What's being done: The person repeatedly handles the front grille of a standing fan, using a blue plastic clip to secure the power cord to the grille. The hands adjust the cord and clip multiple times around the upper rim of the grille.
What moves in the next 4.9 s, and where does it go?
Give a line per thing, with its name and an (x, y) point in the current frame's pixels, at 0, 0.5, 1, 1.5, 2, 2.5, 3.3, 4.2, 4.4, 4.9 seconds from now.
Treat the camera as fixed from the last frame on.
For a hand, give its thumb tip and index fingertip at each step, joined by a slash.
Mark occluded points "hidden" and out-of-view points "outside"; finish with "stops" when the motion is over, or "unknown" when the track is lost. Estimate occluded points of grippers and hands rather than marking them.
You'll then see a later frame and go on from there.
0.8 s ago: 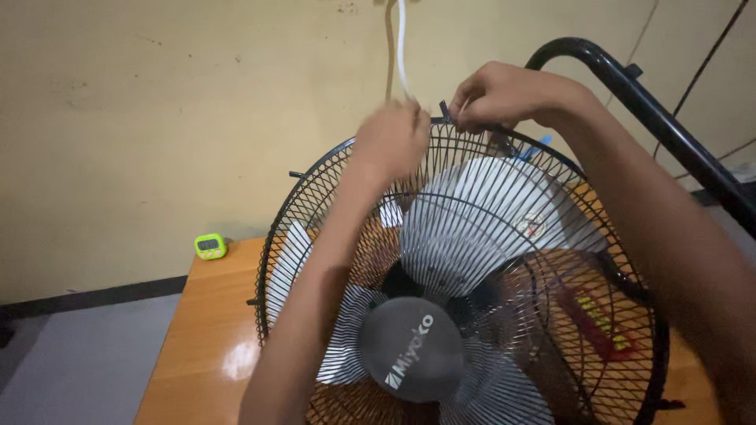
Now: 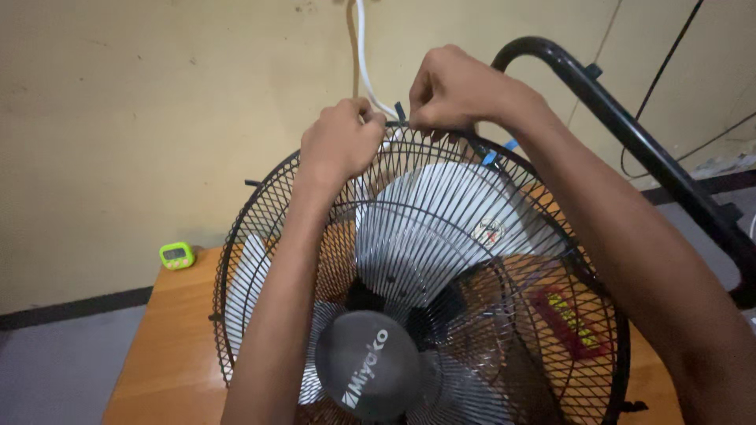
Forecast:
left hand: (379, 117)/(369, 122) (379, 116)/(371, 126) (381, 112)/(372, 121) (382, 111)/(372, 119) (374, 109)/(361, 120) (373, 114)/(363, 120) (372, 113)/(361, 116) (367, 116)/(363, 120) (366, 117)/(363, 121) (360, 120)/(360, 124)
right hand: (423, 122)/(422, 123) (462, 129)/(444, 114) (480, 132)/(474, 132) (486, 128)/(473, 131) (402, 93)/(406, 96) (400, 98)/(408, 111) (385, 114)/(394, 120) (376, 105)/(378, 115) (371, 115)/(380, 125) (359, 111)/(370, 128)

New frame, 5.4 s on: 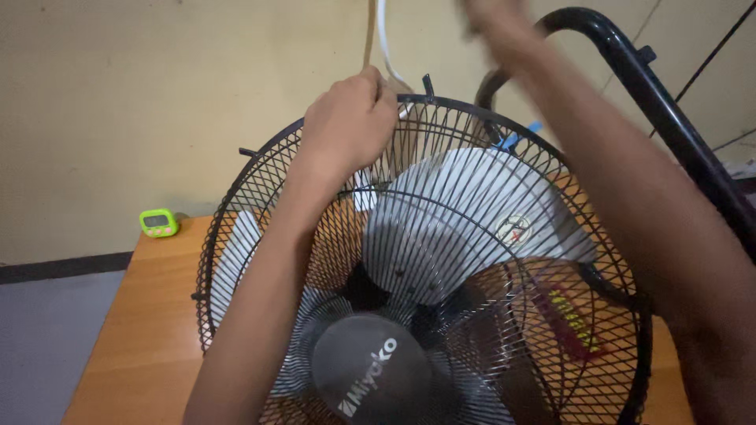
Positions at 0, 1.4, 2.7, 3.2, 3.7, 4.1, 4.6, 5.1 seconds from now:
black wire fan grille with Miyako badge: (387, 331) (397, 318) (407, 323) (410, 326) (408, 321) (412, 312) (413, 312) (421, 317)
left hand: (388, 90)/(376, 99) (188, 237)/(207, 236) (204, 239)/(215, 234) (204, 237)/(216, 235) (193, 236)/(202, 237) (164, 282)/(164, 283) (192, 283)/(197, 269) (205, 285)/(215, 271)
right hand: (428, 26)/(428, 45) (275, 138)/(268, 129) (277, 137)/(247, 126) (274, 135)/(249, 139) (259, 137)/(254, 153) (260, 122)/(248, 126) (254, 138)/(263, 142) (248, 137)/(251, 137)

